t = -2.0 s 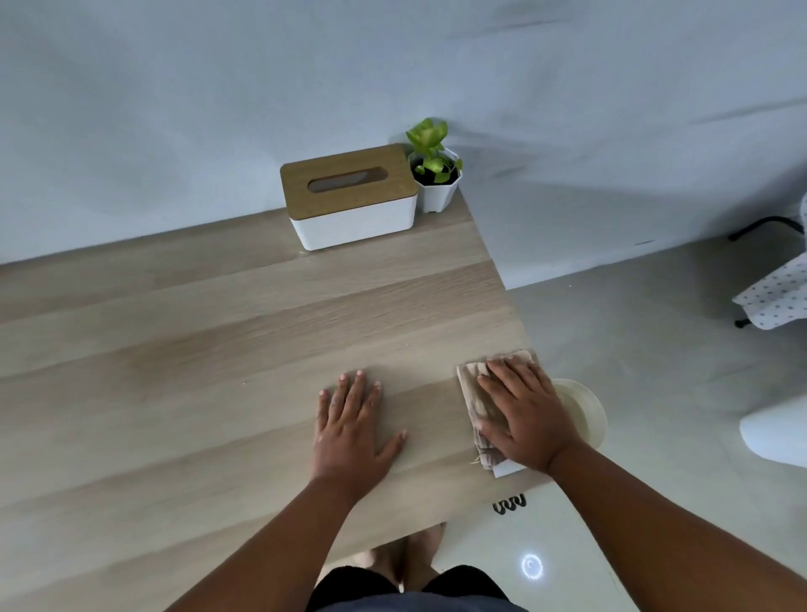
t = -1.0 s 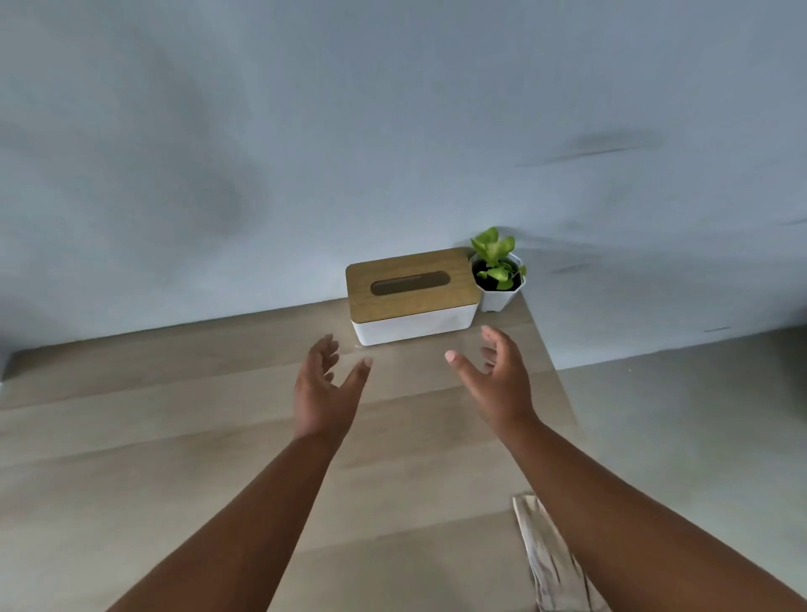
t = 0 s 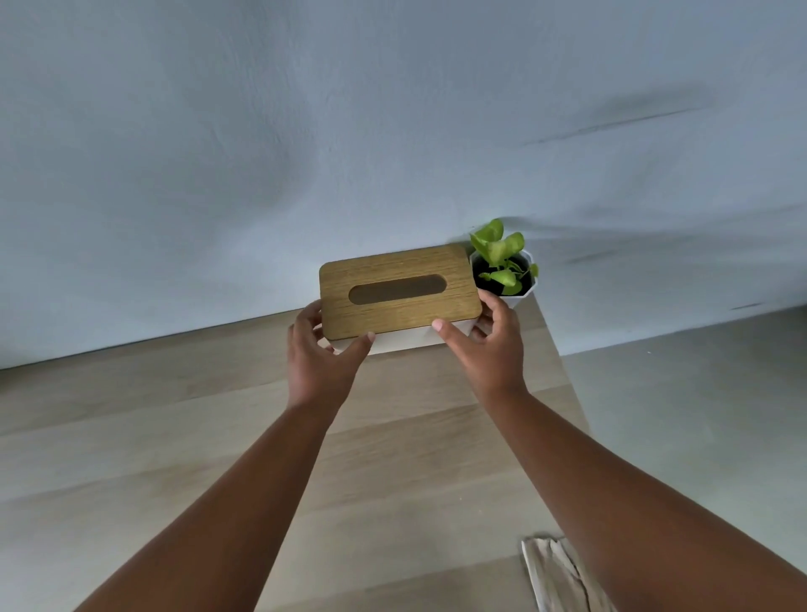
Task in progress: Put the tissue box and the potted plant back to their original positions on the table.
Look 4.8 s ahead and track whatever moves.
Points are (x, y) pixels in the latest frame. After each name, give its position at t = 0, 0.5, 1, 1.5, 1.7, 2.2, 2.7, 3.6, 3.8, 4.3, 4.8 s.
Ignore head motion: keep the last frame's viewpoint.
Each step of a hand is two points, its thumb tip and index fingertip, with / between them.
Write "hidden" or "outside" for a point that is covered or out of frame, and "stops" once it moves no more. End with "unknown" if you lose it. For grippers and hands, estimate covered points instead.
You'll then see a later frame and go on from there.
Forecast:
white tissue box with wooden lid: (400, 298) (354, 315) (260, 356) (158, 372) (155, 366) (159, 355) stops
beige cleaning cloth: (566, 580) (566, 580) (566, 580) (566, 580) (566, 580) (566, 580) (566, 580) (566, 580) (566, 580) (566, 580) outside
left hand: (370, 333)/(325, 302) (318, 361)/(271, 330) (214, 412)/(166, 377) (106, 425)/(64, 391) (100, 415)/(64, 382) (107, 396)/(72, 367) (105, 391)/(75, 360) (96, 410)/(47, 386) (140, 445)/(94, 409) (277, 541)/(257, 476) (306, 561)/(274, 499)
right hand: (436, 322)/(475, 288) (394, 342)/(438, 301) (294, 389)/(340, 344) (180, 405)/(227, 361) (175, 396)/(224, 354) (173, 382)/(219, 344) (178, 376)/(230, 338) (217, 402)/(254, 364) (257, 437)/(288, 400) (423, 551)/(448, 505) outside/(569, 573)

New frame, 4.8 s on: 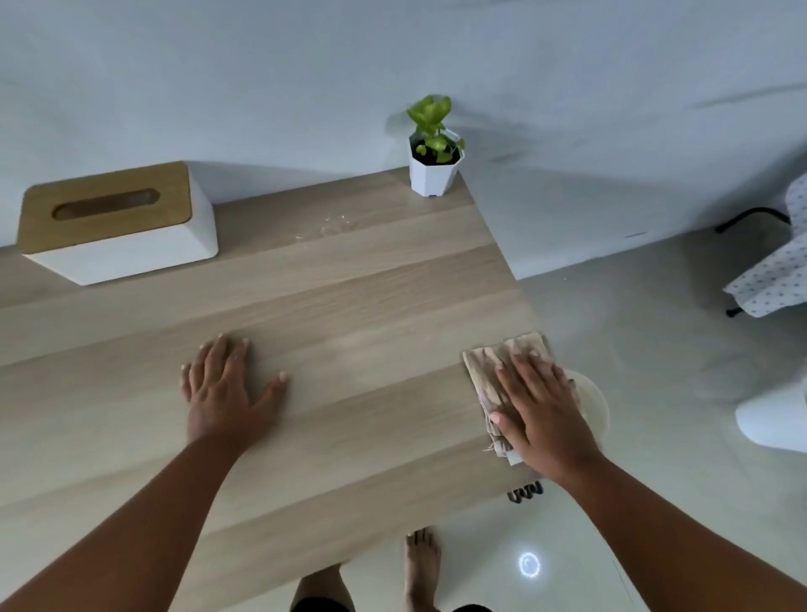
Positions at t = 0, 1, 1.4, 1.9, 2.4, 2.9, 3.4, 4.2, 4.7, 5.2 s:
beige cleaning cloth: (517, 396) (441, 360) (491, 338) (423, 363) (428, 264) (405, 266) (389, 281) (405, 287) (338, 275) (343, 245)
right hand: (496, 414)/(499, 367) (396, 353)/(388, 314) (440, 321)/(444, 290) (373, 347)/(372, 313) (377, 248)/(380, 222) (357, 258)/(346, 236) (339, 274)/(327, 250) (343, 275)/(341, 250) (283, 276)/(274, 246) (290, 242)/(290, 216)

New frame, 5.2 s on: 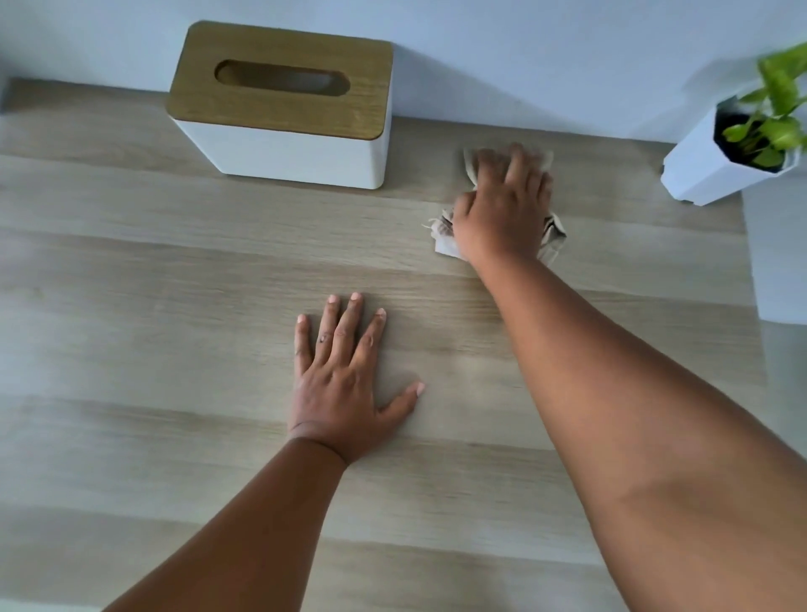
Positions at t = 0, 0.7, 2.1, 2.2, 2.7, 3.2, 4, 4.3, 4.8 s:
beige cleaning cloth: (501, 209) (521, 201) (593, 269) (581, 238) (543, 278) (463, 273) (564, 424) (728, 512) (703, 573)
right hand: (476, 204)/(485, 167) (476, 206)/(492, 166) (544, 273)/(560, 234) (533, 237)/(554, 201) (494, 285)/(513, 241) (424, 288)/(434, 238) (485, 398)/(490, 339) (615, 450)/(630, 395) (561, 483)/(575, 422)

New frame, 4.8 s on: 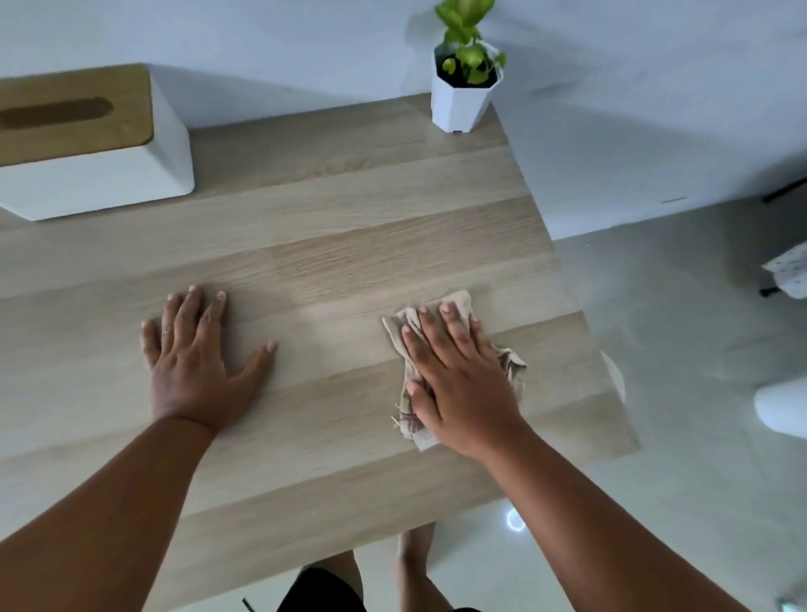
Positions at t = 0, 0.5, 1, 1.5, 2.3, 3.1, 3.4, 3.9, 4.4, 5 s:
small green plant in white pot: (465, 78) (465, 78) (465, 78) (465, 78) (465, 78) (465, 78) (465, 78) (462, 78) (420, 86) (290, 106)
beige cleaning cloth: (449, 368) (563, 353) (586, 398) (582, 392) (371, 201) stops
right hand: (417, 381)/(413, 328) (525, 353)/(532, 306) (547, 400)/(546, 344) (540, 395)/(541, 338) (439, 243)/(468, 215) (425, 127)/(495, 115) (426, 110)/(500, 93) (433, 96)/(482, 79) (395, 110)/(445, 81) (269, 135)/(319, 103)

